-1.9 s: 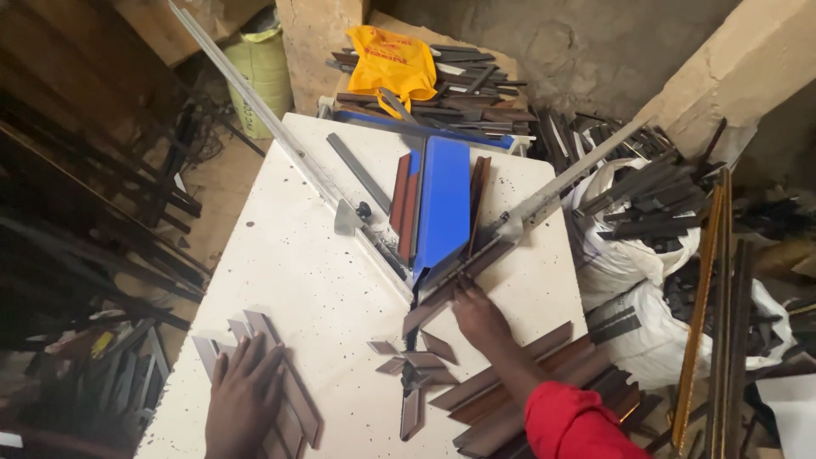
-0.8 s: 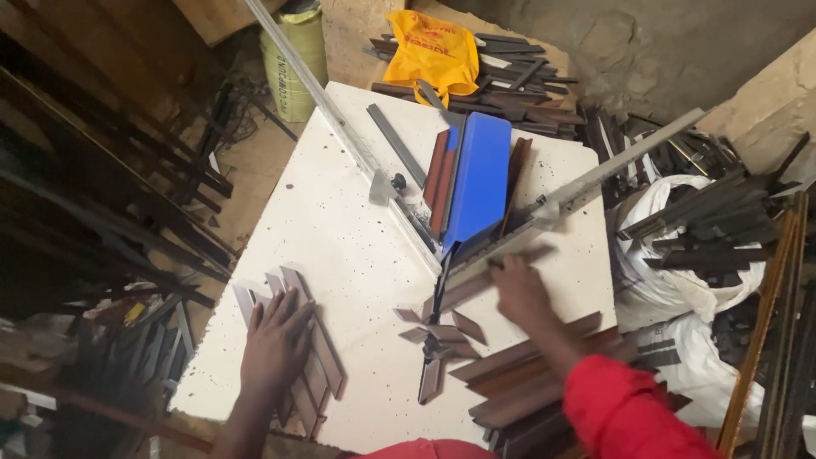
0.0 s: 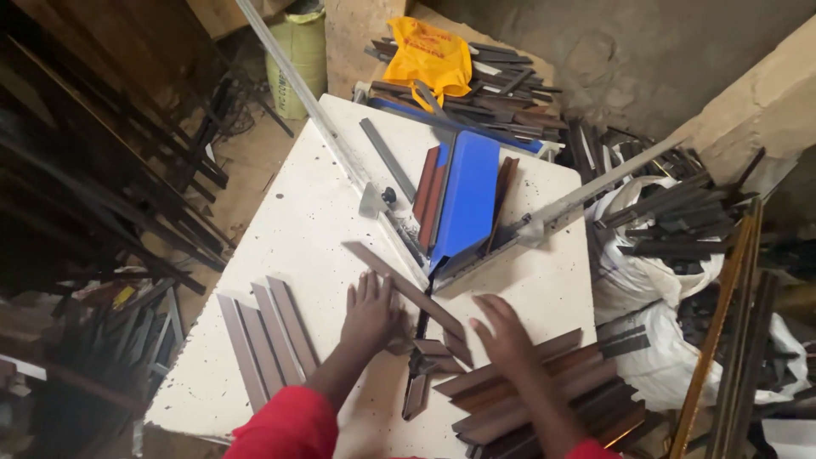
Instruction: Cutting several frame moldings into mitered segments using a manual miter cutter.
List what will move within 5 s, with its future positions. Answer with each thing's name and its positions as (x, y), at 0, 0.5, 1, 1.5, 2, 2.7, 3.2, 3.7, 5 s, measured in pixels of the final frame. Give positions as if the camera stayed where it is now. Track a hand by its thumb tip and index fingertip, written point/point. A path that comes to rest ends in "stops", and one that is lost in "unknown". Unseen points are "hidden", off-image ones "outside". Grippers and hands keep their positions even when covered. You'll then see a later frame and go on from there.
brown frame molding: (403, 288) (411, 266) (409, 270) (403, 258) (328, 273) (304, 318) stops
bunch of small molding offcuts: (430, 358) (430, 358) (430, 358) (430, 358) (430, 358) (426, 364) (432, 346) (433, 354) (492, 326)
left hand: (399, 307)/(388, 275) (393, 259)/(395, 234) (403, 270)/(387, 224) (402, 269)/(388, 224) (349, 283)/(340, 255) (426, 405)/(425, 334) (391, 362)/(386, 328) (376, 352)/(362, 320) (361, 361)/(353, 332)
right hand: (475, 325)/(477, 301) (569, 380)/(569, 358) (583, 367)/(582, 344) (589, 389)/(585, 368) (545, 409)/(540, 389) (435, 382)/(430, 325) (443, 441)/(437, 410) (400, 394)/(383, 348) (487, 354)/(489, 329)

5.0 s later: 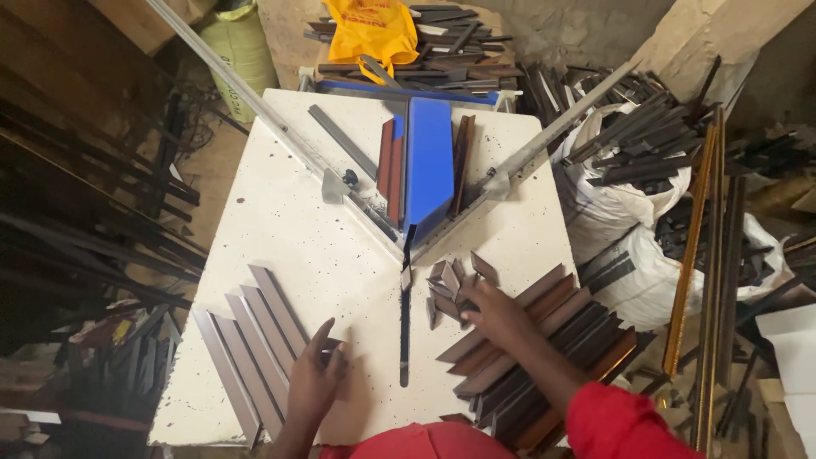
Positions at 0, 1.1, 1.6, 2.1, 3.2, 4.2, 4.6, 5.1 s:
brown frame molding: (520, 301) (520, 301) (520, 301) (485, 320) (441, 239) (444, 226) (465, 279) (377, 280)
bunch of small molding offcuts: (456, 288) (564, 219) hidden hidden hidden hidden hidden hidden
left hand: (342, 345)/(331, 320) (332, 346)/(325, 323) (336, 339)/(327, 321) (340, 341)/(333, 322) (320, 343)/(315, 320) (276, 327)/(262, 303) (286, 341)/(279, 313) (382, 289)/(362, 261)
right hand: (465, 316)/(464, 292) (547, 228)/(557, 210) (536, 266)/(532, 248) (531, 303)/(520, 286) (445, 263)/(446, 239) (432, 255)/(444, 231) (516, 275)/(507, 256) (454, 313)/(454, 292)

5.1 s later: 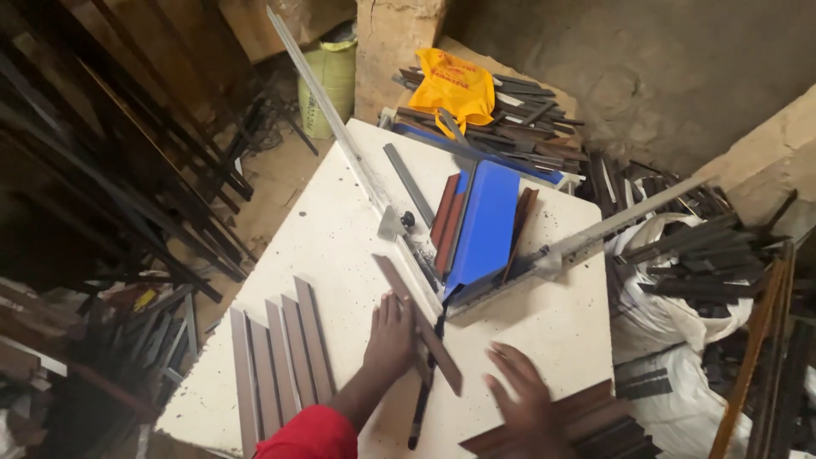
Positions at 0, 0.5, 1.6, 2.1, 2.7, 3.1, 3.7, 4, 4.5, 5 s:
brown frame molding: (421, 324) (423, 297) (420, 311) (330, 364) (337, 366) stops
reddish-brown molding with gold edge: (561, 408) (561, 408) (541, 406) (519, 371) (506, 311) (494, 299) (493, 298) (499, 294) (530, 342) (424, 324)
left hand: (417, 332)/(404, 299) (402, 294)/(405, 263) (402, 305)/(397, 268) (327, 359)/(340, 338) (330, 357)/(339, 332) (331, 352)/(337, 329) (332, 350)/(336, 329) (331, 351)/(336, 329) (331, 356)/(336, 330) (421, 331)/(408, 299)
right hand: (488, 376)/(493, 353) (595, 444)/(596, 424) (566, 403)/(556, 387) (554, 380)/(552, 363) (485, 328)/(502, 308) (477, 326)/(489, 301) (475, 321)/(493, 293) (473, 320)/(490, 293) (571, 358)/(566, 334) (481, 364)/(489, 339)

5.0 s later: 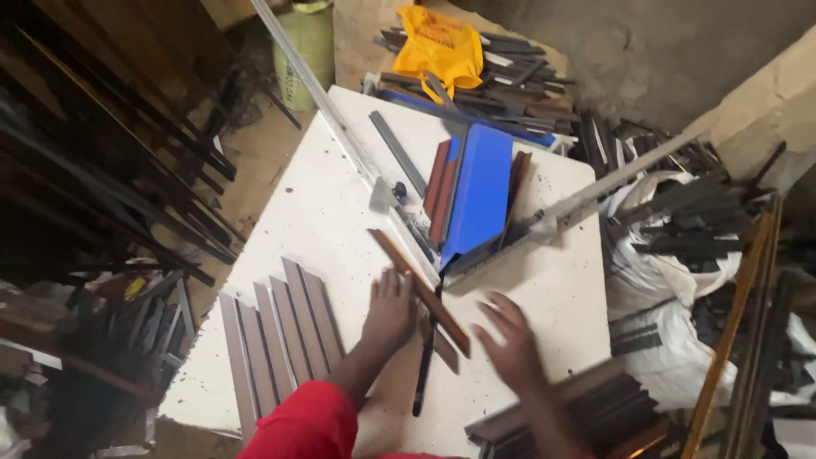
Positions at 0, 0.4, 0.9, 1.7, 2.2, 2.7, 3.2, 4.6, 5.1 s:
reddish-brown molding with gold edge: (421, 292) (420, 270) (417, 256) (370, 295) (346, 317) (341, 311) stops
brown molding with black back: (551, 398) (551, 398) (551, 398) (536, 395) (513, 315) (488, 291) (488, 305) (498, 271) (500, 273)
left hand: (418, 300)/(403, 269) (402, 267)/(407, 243) (421, 271)/(401, 220) (392, 315)/(388, 281) (349, 341)/(350, 311) (347, 336)/(350, 309) stops
right hand: (478, 328)/(485, 304) (584, 385)/(591, 367) (597, 368)/(602, 346) (566, 396)/(549, 377) (523, 320)/(517, 309) (467, 315)/(480, 286) (478, 315)/(472, 300) (475, 299)/(493, 271) (470, 291)/(489, 269)

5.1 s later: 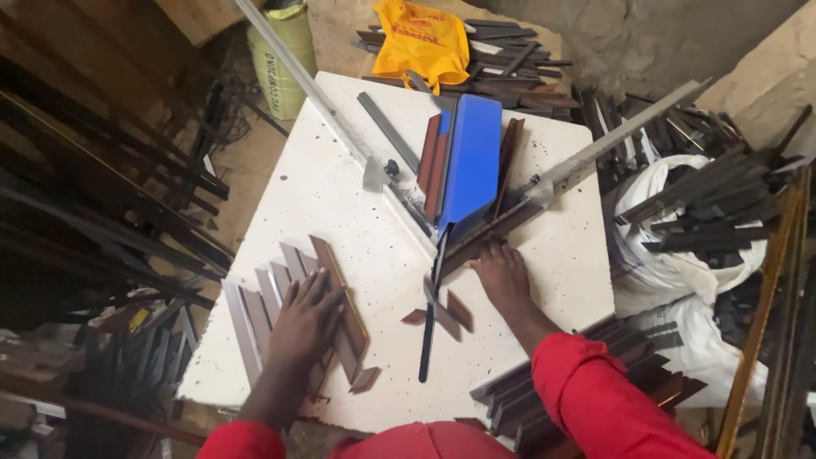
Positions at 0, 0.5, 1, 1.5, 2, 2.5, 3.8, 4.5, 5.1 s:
brown molding with black back: (491, 236) (491, 244) (486, 252) (498, 292) (413, 264) (409, 244) (362, 264) (307, 294) (297, 286)
dark brown frame molding: (513, 380) (513, 380) (513, 380) (513, 380) (513, 380) (513, 380) (533, 334) (469, 262) (479, 245)
left hand: (341, 309)/(342, 285) (341, 311)/(342, 287) (343, 311)/(344, 288) (353, 316)/(353, 294) (406, 267)/(397, 239) (405, 258)/(390, 215) (347, 280)/(374, 252) (300, 311)/(322, 283) (298, 306)/(320, 275)
right hand: (467, 264)/(485, 242) (524, 264)/(509, 250) (522, 250)/(499, 239) (541, 294)/(536, 277) (502, 300)/(501, 276) (566, 329)/(566, 306) (561, 338)/(548, 329) (468, 266)/(480, 264) (482, 272)/(483, 248)

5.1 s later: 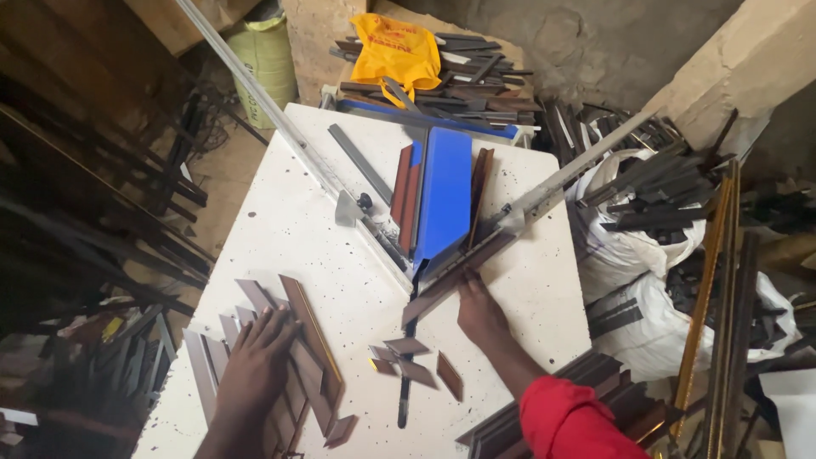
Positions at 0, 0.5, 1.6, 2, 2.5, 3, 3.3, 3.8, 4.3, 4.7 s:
dark brown frame molding: (459, 277) (456, 276) (485, 318) (384, 319) (392, 293) (387, 295) (385, 293) (389, 299) (390, 298) (394, 290)
left hand: (274, 356)/(296, 321) (269, 356)/(294, 320) (387, 362)/(394, 331) (383, 333)/(373, 308) (369, 287)/(370, 260) (374, 289)/(357, 255) (366, 285)/(355, 254) (373, 300)/(374, 270) (382, 301)/(362, 260) (377, 277)/(363, 244)
right hand: (464, 300)/(464, 275) (443, 297)/(463, 270) (531, 338)/(529, 315) (438, 351)/(440, 331) (514, 380)/(513, 362) (520, 376)/(519, 357) (523, 387)/(522, 369) (539, 407)/(538, 390) (532, 406)/(528, 385) (545, 406)/(543, 384)

